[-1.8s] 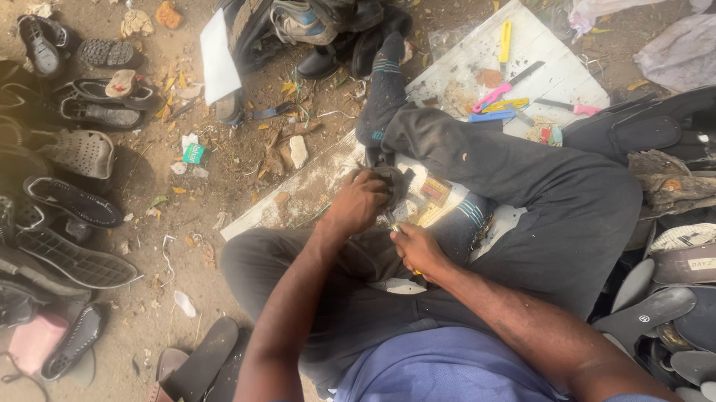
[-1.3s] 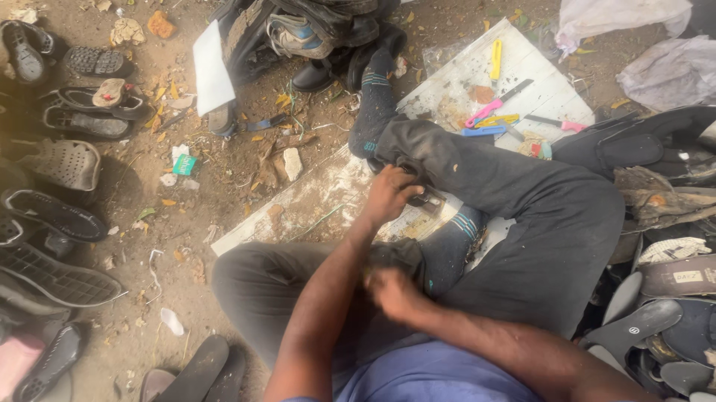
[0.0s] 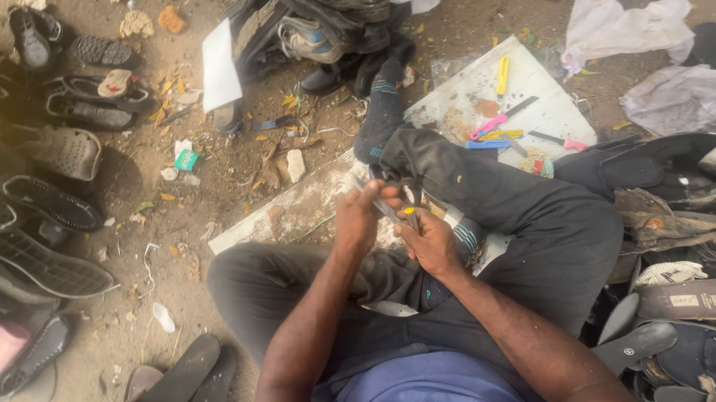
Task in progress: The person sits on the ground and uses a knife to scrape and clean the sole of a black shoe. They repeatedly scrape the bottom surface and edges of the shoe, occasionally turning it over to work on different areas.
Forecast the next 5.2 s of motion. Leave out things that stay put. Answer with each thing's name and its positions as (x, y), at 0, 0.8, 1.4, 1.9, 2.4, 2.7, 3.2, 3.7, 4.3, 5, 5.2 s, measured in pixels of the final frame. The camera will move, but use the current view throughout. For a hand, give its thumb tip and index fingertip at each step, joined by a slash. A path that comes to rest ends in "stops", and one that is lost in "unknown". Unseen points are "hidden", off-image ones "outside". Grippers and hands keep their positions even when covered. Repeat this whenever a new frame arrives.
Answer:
yellow-handled knife with shiny blade: (407, 212) (387, 222) (387, 225) (389, 227) (392, 227) (392, 226) (392, 228) (389, 225) (387, 223) (377, 225) (381, 227)
left hand: (373, 183)/(384, 184) (364, 187)/(378, 187) (365, 189)/(378, 189) (368, 188)/(381, 188) (376, 194)/(391, 195) (365, 192)/(381, 190) (374, 194)/(390, 196) (377, 188)/(389, 189) (365, 187)/(378, 188) (331, 175)/(350, 184) (337, 174)/(357, 185)
right hand: (401, 226)/(398, 218) (391, 234)/(382, 234) (394, 236)/(383, 238) (398, 235)/(385, 227) (400, 236)/(386, 235) (399, 237)/(385, 228) (401, 235)/(384, 226) (397, 232)/(391, 249) (394, 229)/(388, 237) (380, 238)/(378, 221) (383, 240)/(383, 220)

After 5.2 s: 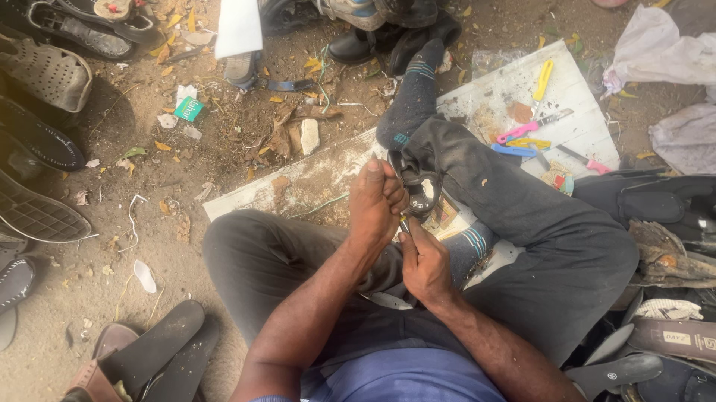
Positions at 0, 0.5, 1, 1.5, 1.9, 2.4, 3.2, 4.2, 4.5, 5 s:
black strap shoe with peeling sole: (418, 186) (418, 186) (418, 186) (407, 185) (382, 175) (355, 152) stops
yellow-handled knife with shiny blade: (403, 222) (399, 210) (398, 205) (467, 216) (439, 228) (435, 225) (402, 206) (375, 212) (379, 210) (386, 189)
left hand: (370, 161)/(389, 175) (368, 163)/(387, 172) (376, 159)/(393, 162) (415, 221)/(419, 215) (388, 207)/(387, 204) (392, 173)/(384, 171) (373, 167)/(371, 162) (358, 156)/(353, 148) (358, 180)/(368, 170) (365, 166)/(364, 165)
right hand: (404, 236)/(406, 215) (402, 224)/(401, 204) (399, 210)/(388, 198) (465, 219)/(456, 214) (439, 238)/(426, 223) (445, 228)/(427, 212) (400, 207)/(401, 213) (371, 210)/(370, 205) (380, 205)/(373, 206) (385, 188)/(389, 201)

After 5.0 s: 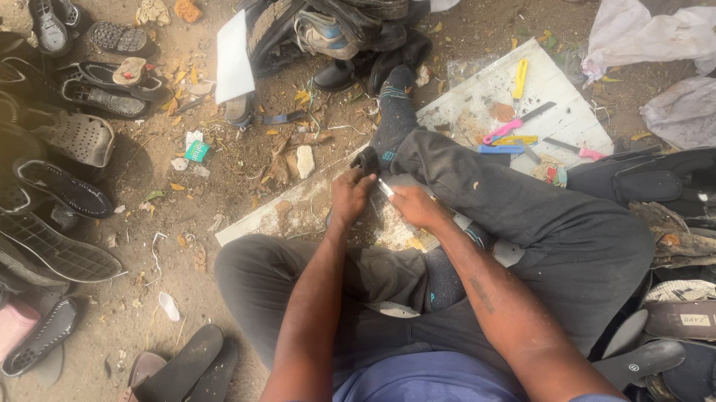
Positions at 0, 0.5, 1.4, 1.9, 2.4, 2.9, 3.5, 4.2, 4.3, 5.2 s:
black strap shoe with peeling sole: (362, 168) (358, 166) (354, 169) (356, 171) (359, 171) (362, 173) (353, 172) (362, 177) (362, 180) (374, 187)
yellow-handled knife with shiny blade: (394, 198) (381, 200) (379, 210) (377, 209) (372, 215) (384, 210) (394, 211) (390, 217) (401, 235) (393, 258)
left hand: (372, 178)/(371, 177) (364, 174)/(366, 170) (355, 169)/(355, 167) (359, 173)/(361, 172) (357, 168)/(360, 169) (373, 203)/(368, 196) (375, 191)/(375, 192) (379, 191)/(381, 193) (379, 190)/(383, 191) (371, 189)/(374, 187)
right hand: (393, 196)/(398, 209) (384, 203)/(386, 205) (377, 215)/(381, 213) (375, 209)/(378, 208) (373, 218)/(376, 229) (385, 212)/(387, 217) (393, 211)/(398, 215) (391, 218)/(393, 230) (395, 232)/(394, 230) (387, 256)/(390, 247)

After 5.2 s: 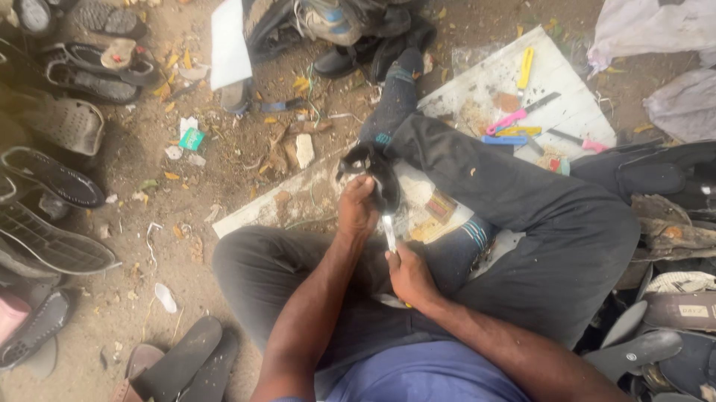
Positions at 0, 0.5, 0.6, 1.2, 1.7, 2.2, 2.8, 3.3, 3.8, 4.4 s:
black strap shoe with peeling sole: (374, 178) (361, 186) (359, 186) (354, 189) (352, 193) (354, 199) (361, 174) (355, 165) (374, 164) (364, 174)
yellow-handled knife with shiny blade: (393, 250) (405, 222) (391, 207) (382, 220) (382, 225) (380, 233) (406, 216) (391, 214) (394, 214) (397, 213)
left hand: (370, 180)/(373, 178) (364, 190)/(353, 197) (360, 190)/(348, 194) (354, 189)/(347, 202) (349, 199)/(347, 213) (356, 220)/(354, 221) (369, 169)/(354, 174) (362, 183)/(355, 176) (386, 157)/(374, 158) (357, 183)/(355, 189)
right hand: (386, 248)/(389, 239) (400, 225)/(404, 207) (392, 215)/(391, 189) (392, 224)/(380, 199) (388, 229)/(378, 206) (397, 240)/(380, 216) (403, 217)/(394, 193) (394, 223)/(387, 201) (389, 223)/(389, 213) (398, 218)/(392, 197)

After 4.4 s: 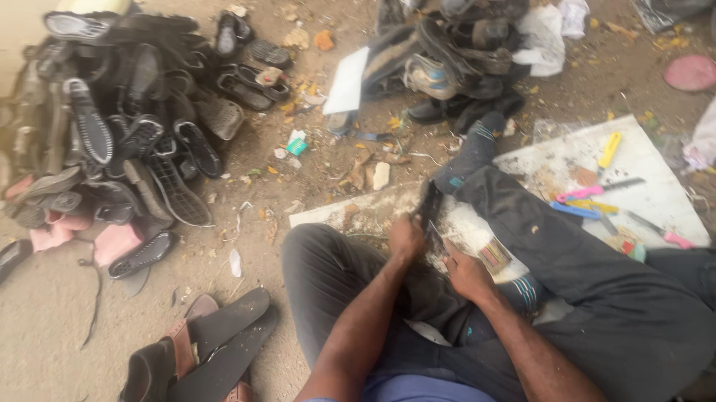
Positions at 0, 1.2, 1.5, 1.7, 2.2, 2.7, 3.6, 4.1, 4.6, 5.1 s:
black strap shoe: (435, 109) (406, 146) (419, 189) (420, 189) (427, 194) (422, 194) (425, 197) (428, 198) (426, 197) (439, 201)
yellow-handled knife with shiny blade: (446, 255) (429, 250) (443, 250) (470, 260) (458, 254) (435, 217) (424, 242) (424, 229) (395, 252) (465, 258)
left hand: (418, 216)/(414, 221) (410, 169)/(397, 165) (417, 198)/(408, 188) (396, 190)/(395, 181) (426, 204)/(424, 201) (423, 206)/(421, 204) (422, 200)/(421, 195) (422, 202)/(420, 194) (417, 188)/(414, 195) (440, 214)/(438, 216)
right hand: (446, 259)/(446, 239) (431, 258)/(429, 238) (444, 258)/(443, 238) (469, 267)/(472, 243) (454, 261)/(460, 236) (434, 236)/(440, 211) (422, 245)/(425, 228) (418, 223)/(413, 214) (391, 248)/(392, 245) (458, 262)/(464, 236)

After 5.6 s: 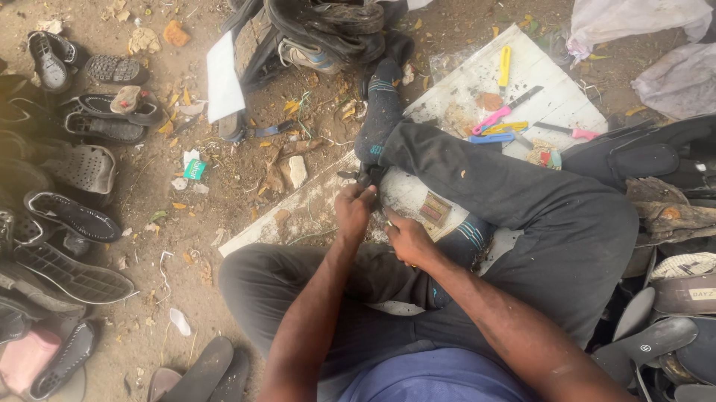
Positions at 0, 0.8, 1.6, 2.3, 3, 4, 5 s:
black strap shoe: (369, 183) (382, 192) (385, 193) (353, 178) (336, 182) (343, 178) (357, 175)
yellow-handled knife with shiny blade: (390, 224) (389, 237) (399, 241) (406, 205) (395, 198) (371, 217) (379, 212)
left hand: (373, 186)/(374, 191) (376, 190)/(371, 198) (391, 211)/(388, 206) (386, 191)/(382, 190) (361, 166)/(357, 169) (334, 164)/(337, 166) (348, 186)/(344, 184)
right hand: (389, 231)/(385, 208) (386, 249)/(394, 224) (392, 240)/(389, 243) (400, 206)/(402, 202) (390, 199)/(389, 192) (368, 225)/(368, 206) (374, 213)/(375, 208)

